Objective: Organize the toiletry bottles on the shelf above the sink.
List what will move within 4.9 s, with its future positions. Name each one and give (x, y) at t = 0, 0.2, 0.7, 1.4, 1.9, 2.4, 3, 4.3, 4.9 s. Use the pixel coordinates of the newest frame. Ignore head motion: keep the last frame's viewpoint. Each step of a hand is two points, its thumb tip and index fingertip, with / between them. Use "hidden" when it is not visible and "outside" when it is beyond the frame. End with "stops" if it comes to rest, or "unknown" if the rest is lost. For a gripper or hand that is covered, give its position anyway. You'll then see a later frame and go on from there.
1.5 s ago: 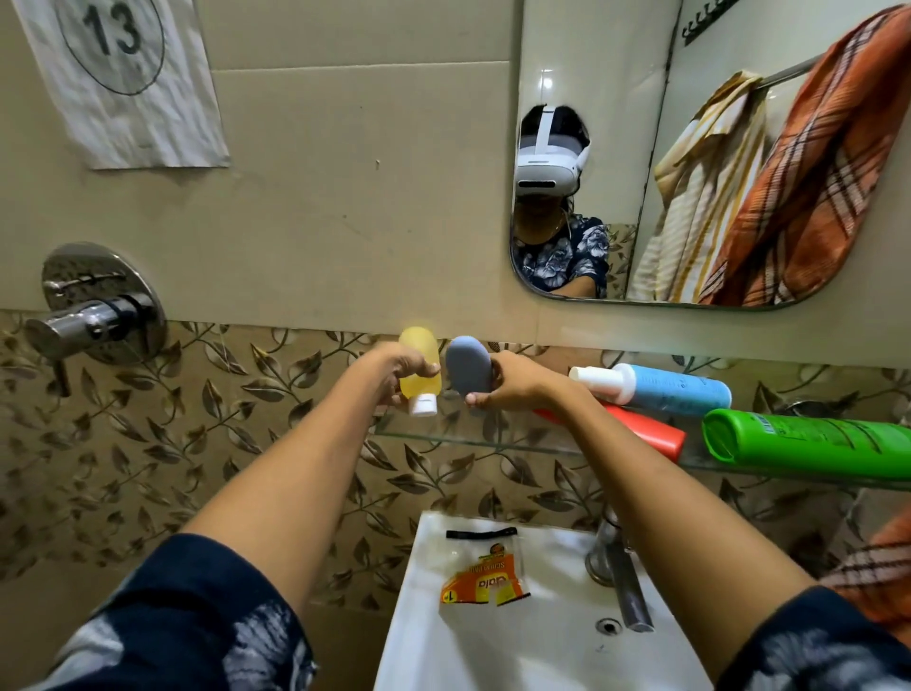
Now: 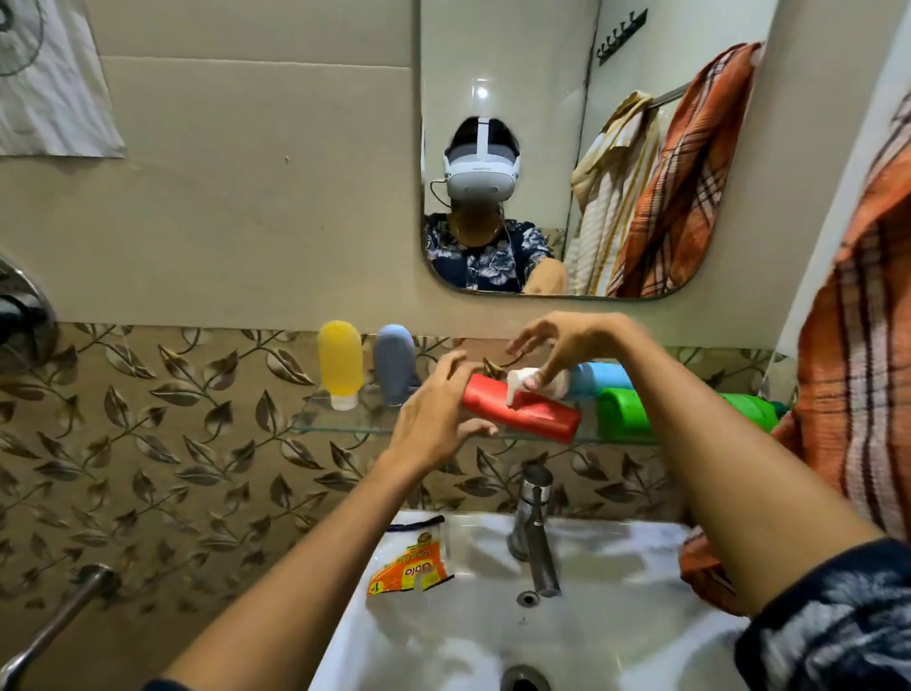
red conditioner bottle: (510, 406) (513, 407) (512, 407) (522, 355) (472, 336) stops
light blue pump bottle: (584, 379) (579, 380) (579, 377) (577, 353) (554, 349) stops
green pump shampoo bottle: (700, 415) (700, 415) (700, 415) (700, 415) (700, 415) (700, 415) (700, 415) (693, 347) (665, 332)
left hand: (497, 427)/(482, 356) (502, 435)/(492, 362) (522, 437)/(506, 381) (524, 364)/(522, 343) (462, 325)/(463, 311) (459, 327)/(449, 313) (578, 349)/(549, 299) (674, 408)/(655, 382) (638, 385)/(641, 370)
right hand: (529, 387)/(506, 353) (570, 415)/(541, 370) (571, 404)/(543, 368) (562, 328)/(573, 310) (541, 345)/(557, 314) (538, 344)/(556, 316) (603, 343)/(634, 310) (689, 355)/(706, 340) (653, 361)/(686, 345)

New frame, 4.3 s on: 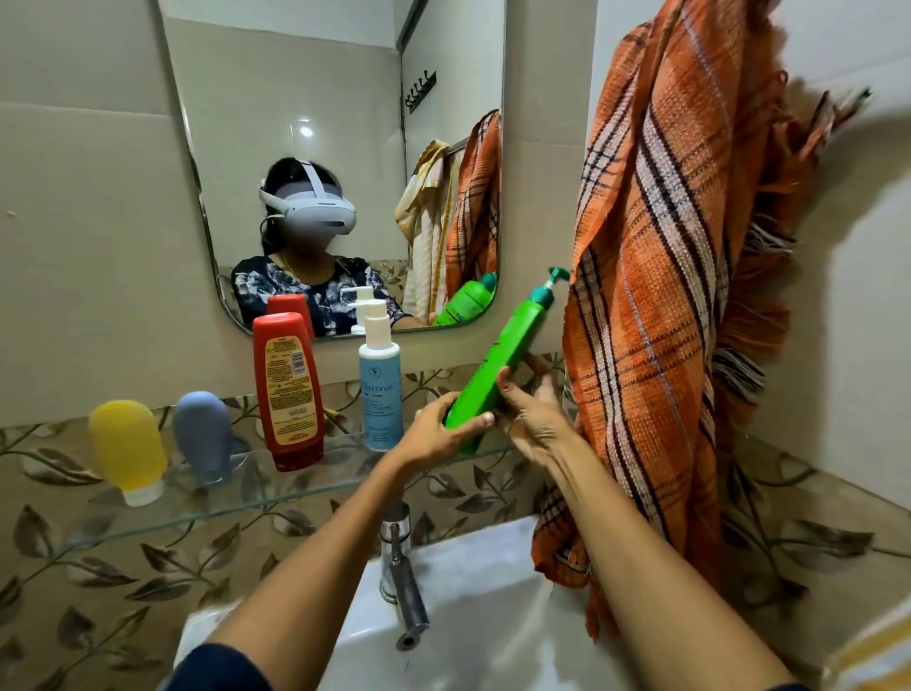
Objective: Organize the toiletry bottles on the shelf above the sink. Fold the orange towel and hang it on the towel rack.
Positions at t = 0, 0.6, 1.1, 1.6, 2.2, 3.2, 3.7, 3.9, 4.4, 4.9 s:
green pump shampoo bottle: (498, 363) (479, 352) (478, 353) (472, 361) stops
left hand: (492, 419)/(477, 399) (465, 404)/(468, 389) (458, 408)/(462, 397) (493, 398)/(465, 352) (572, 374)/(581, 376) unknown
right hand: (495, 371)/(509, 354) (472, 380)/(498, 360) (473, 400)/(496, 384) (497, 366)/(518, 344) (584, 330)/(555, 300) unknown

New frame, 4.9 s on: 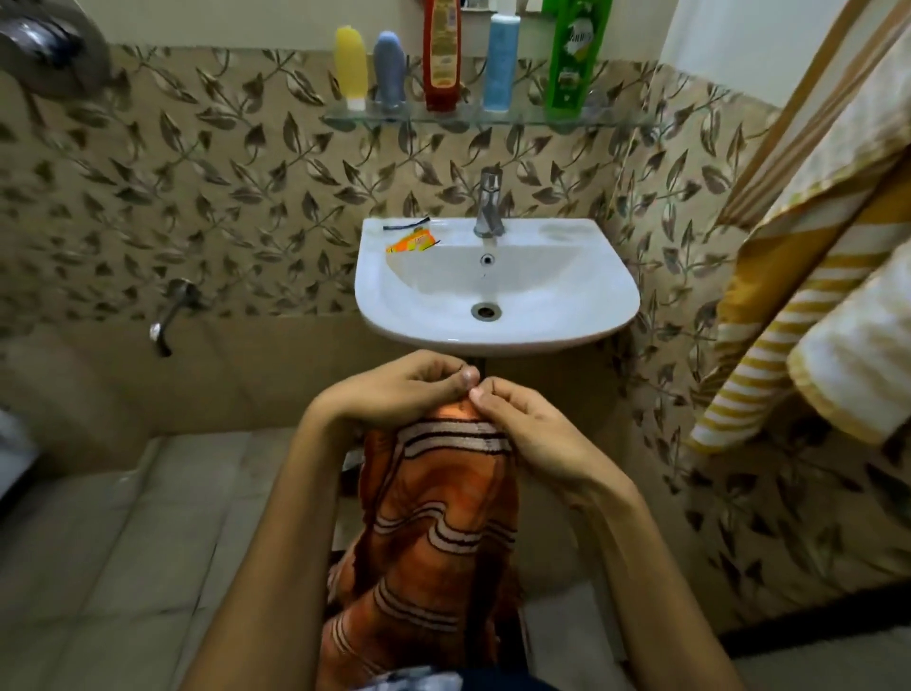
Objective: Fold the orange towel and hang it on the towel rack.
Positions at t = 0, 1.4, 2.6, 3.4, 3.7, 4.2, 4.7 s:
orange plaid towel: (434, 534) (436, 526) (533, 497) (477, 496) (424, 575) (431, 542) (395, 563)
left hand: (479, 370)/(475, 406) (429, 417)/(437, 419) (367, 423)/(349, 417) (433, 406)/(456, 405) (469, 434)/(477, 455) (381, 473)/(372, 453) (316, 422)/(348, 443)
right hand: (465, 390)/(463, 420) (474, 408)/(480, 450) (543, 398)/(554, 381) (534, 404)/(528, 389) (447, 459)/(449, 451) (463, 425)/(478, 446) (467, 528)/(473, 542)

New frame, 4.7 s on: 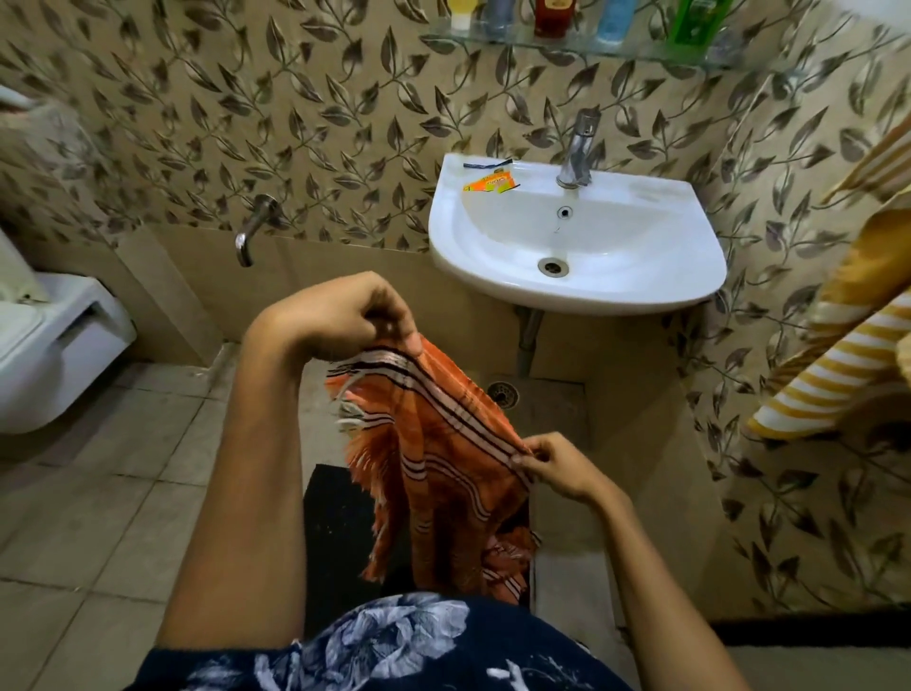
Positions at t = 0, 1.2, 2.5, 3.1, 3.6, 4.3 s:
orange plaid towel: (441, 470) (455, 437) (453, 425) (482, 444) (482, 412) (497, 443)
left hand: (390, 327)/(418, 351) (403, 244)/(403, 286) (407, 301)/(396, 299) (501, 341)/(497, 342) (485, 291)/(486, 275) (518, 349)/(517, 350)
right hand: (507, 460)/(510, 473) (489, 387)/(482, 420) (501, 365)/(488, 392) (499, 347)/(486, 358) (523, 364)/(521, 383) (516, 354)/(515, 363)

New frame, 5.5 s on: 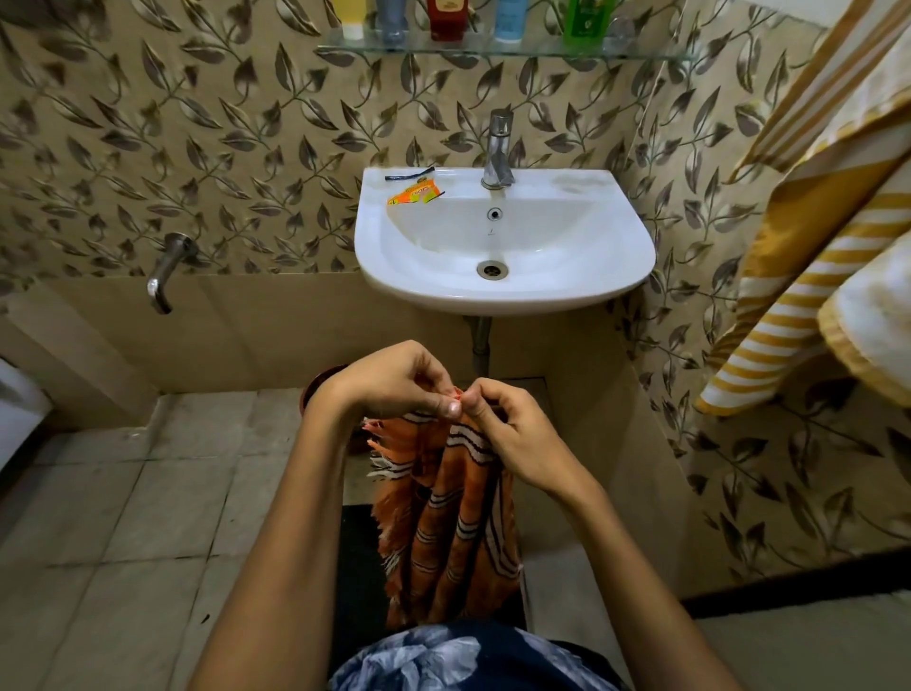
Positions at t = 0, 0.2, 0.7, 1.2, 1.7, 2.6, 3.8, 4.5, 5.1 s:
orange plaid towel: (448, 513) (438, 494) (441, 502) (438, 484) (445, 527) (464, 527) (452, 499) (457, 511) (479, 523)
left hand: (463, 413)/(460, 413) (440, 367)/(436, 369) (456, 430)/(463, 402) (419, 367)/(417, 372) (454, 444)/(445, 445) (466, 438)/(464, 444) (415, 415)/(405, 416) (468, 419)/(463, 423) (484, 421)/(493, 420)
right hand: (457, 390)/(456, 418) (460, 406)/(473, 430) (455, 392)/(461, 427) (478, 436)/(483, 449) (456, 415)/(456, 425) (459, 434)/(463, 445) (503, 446)/(533, 472) (512, 425)/(514, 431) (488, 408)/(492, 402)

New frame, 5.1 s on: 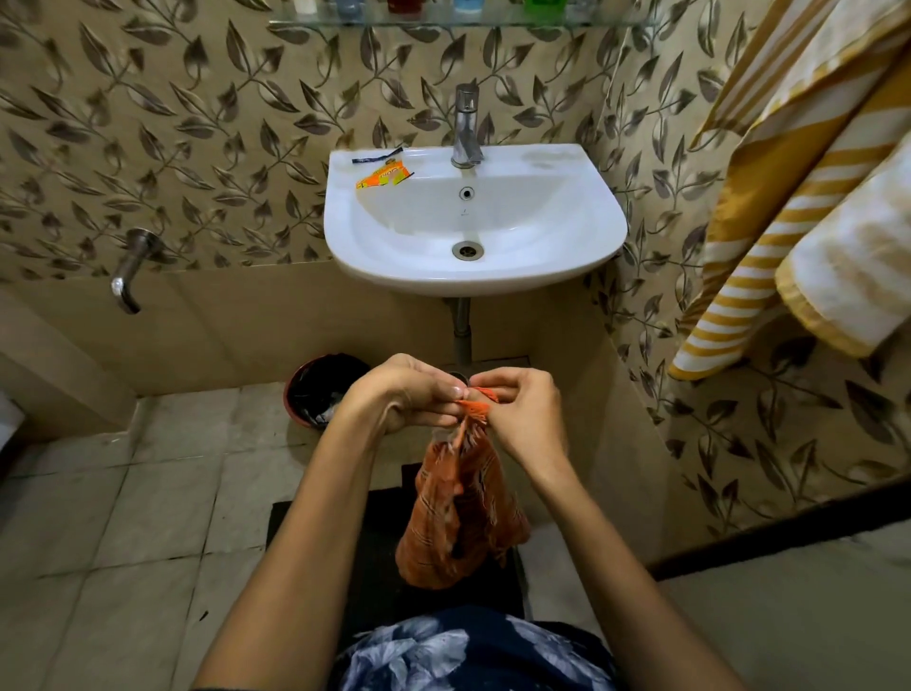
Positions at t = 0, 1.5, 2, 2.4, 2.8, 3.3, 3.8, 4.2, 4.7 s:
orange plaid towel: (460, 499) (486, 453) (501, 444) (492, 472) (505, 466) (500, 464) (493, 426) (508, 426) (513, 439)
left hand: (460, 399)/(469, 397) (510, 348)/(514, 370) (495, 479)/(509, 467) (541, 379)/(545, 380) (543, 375)/(545, 382) (527, 417)/(512, 435) (452, 367)/(447, 365) (459, 367)/(445, 391) (458, 397)/(473, 393)
right hand: (463, 386)/(467, 380) (532, 322)/(495, 309) (577, 245)/(546, 233) (540, 302)/(519, 306) (553, 297)/(528, 297) (624, 265)/(609, 260) (634, 249)/(621, 241) (580, 276)/(566, 272) (584, 264)/(572, 260)

